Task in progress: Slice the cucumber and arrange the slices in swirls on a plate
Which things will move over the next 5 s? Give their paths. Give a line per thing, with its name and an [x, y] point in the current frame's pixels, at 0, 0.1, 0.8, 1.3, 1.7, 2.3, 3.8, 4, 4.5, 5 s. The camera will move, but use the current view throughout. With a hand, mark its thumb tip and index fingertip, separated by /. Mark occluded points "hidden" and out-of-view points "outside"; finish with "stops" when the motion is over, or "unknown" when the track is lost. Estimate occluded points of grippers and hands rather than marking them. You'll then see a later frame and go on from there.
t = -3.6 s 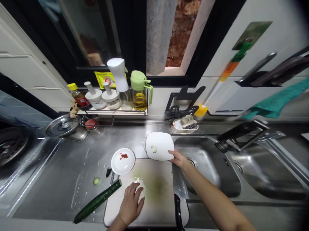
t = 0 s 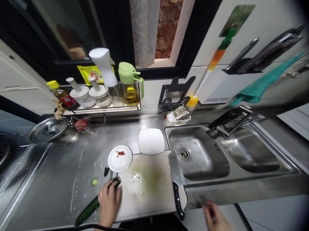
long green cucumber: [97, 202] [96, 203] [133, 196] [132, 194] [134, 193] [134, 192] stops
black-handled kitchen knife: [176, 182] [176, 182] [177, 176] [161, 178] [159, 175] [156, 173] [156, 186] [155, 185] [155, 180] [153, 178]
left hand: [118, 188]/[117, 181] [114, 189]/[113, 181] [146, 185]/[148, 175] [145, 181]/[147, 171] [148, 182]/[150, 173] [149, 179]/[152, 175] stops
right hand: [194, 200]/[194, 198] [182, 194]/[183, 190] [181, 193]/[179, 184] [172, 199]/[164, 186] [171, 196]/[164, 185] [170, 190]/[161, 181] [172, 212]/[162, 198] [170, 211]/[161, 197] [169, 201]/[160, 192] [165, 194]/[157, 188]

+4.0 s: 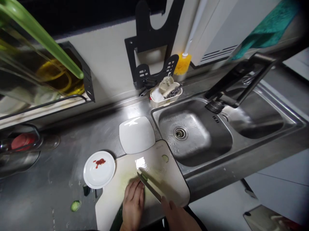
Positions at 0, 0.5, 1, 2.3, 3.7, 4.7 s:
black-handled kitchen knife: [151, 187] [149, 184] [147, 181] [154, 193] [150, 182] [155, 192]
right hand: [172, 216]/[160, 199] [170, 208]/[158, 196] [163, 199]/[153, 190] [180, 223]/[165, 206] [169, 205]/[158, 193] [182, 225]/[166, 209]

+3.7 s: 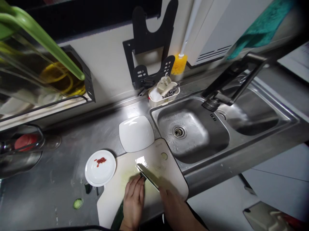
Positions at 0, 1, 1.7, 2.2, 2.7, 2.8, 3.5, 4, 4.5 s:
black-handled kitchen knife: [150, 178] [154, 189] [152, 185] [148, 180] [156, 176] [154, 180] [155, 191] [155, 191] [152, 186]
round cucumber slice: hidden hidden hidden [147, 171] [152, 174] [155, 175] stops
right hand: [168, 200]/[158, 189] [181, 218]/[165, 204] [174, 212]/[161, 202] [168, 201]/[157, 193] [175, 202]/[163, 192] [175, 206]/[163, 194] [179, 221]/[165, 203] [179, 219]/[164, 204] [173, 213]/[161, 203]

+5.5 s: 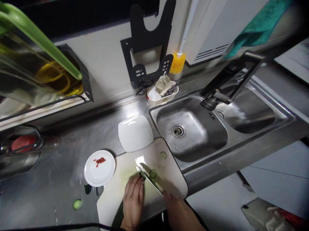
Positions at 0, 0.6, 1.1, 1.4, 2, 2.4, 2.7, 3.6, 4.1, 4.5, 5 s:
long green cucumber: [123, 205] [123, 206] [129, 209] [129, 209] [132, 204] [130, 202] [132, 203] [130, 205] [131, 200] stops
black-handled kitchen knife: [153, 180] [158, 183] [161, 183] [163, 181] [168, 205] [167, 189] [167, 186] [169, 187] [157, 178] [153, 185] [153, 186]
round cucumber slice: [151, 184] [151, 184] [151, 184] [151, 184] [151, 184] [155, 177] [157, 171] stops
round cucumber slice: hidden hidden [163, 184] [163, 178] [159, 163] stops
thin pale cucumber slice: hidden hidden [154, 173] [154, 173] hidden hidden hidden [144, 153] stops
left hand: [141, 185]/[144, 177] [141, 186]/[144, 176] [154, 198]/[157, 189] [161, 193]/[165, 183] [145, 185]/[141, 173] [140, 185]/[137, 175] [142, 185]/[143, 175] [144, 163]/[143, 156] [141, 182]/[141, 175] [141, 184]/[142, 178] [140, 184]/[142, 178]
right hand: [174, 205]/[161, 194] [183, 209]/[168, 196] [188, 208]/[170, 187] [186, 206]/[170, 189] [200, 228]/[176, 212] [194, 214]/[174, 198] [194, 209]/[176, 193] [198, 211]/[179, 196] [177, 202]/[164, 190] [177, 210]/[161, 193] [181, 212]/[162, 195]

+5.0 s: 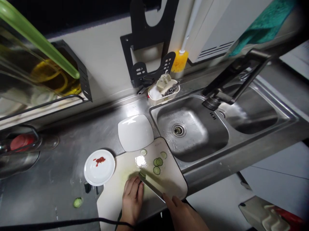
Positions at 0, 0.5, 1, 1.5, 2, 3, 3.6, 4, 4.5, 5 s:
black-handled kitchen knife: [153, 186] [153, 186] [153, 186] [152, 185] [150, 182] [145, 176] [153, 189] [152, 188] [150, 183] [146, 179]
right hand: [181, 213]/[162, 195] [181, 213]/[162, 195] [180, 214]/[162, 195] [179, 210]/[162, 197] [175, 207]/[161, 197] [165, 194]/[155, 187] [181, 215]/[164, 200] [179, 210]/[164, 202] [173, 205]/[161, 201] [166, 197]/[156, 191]

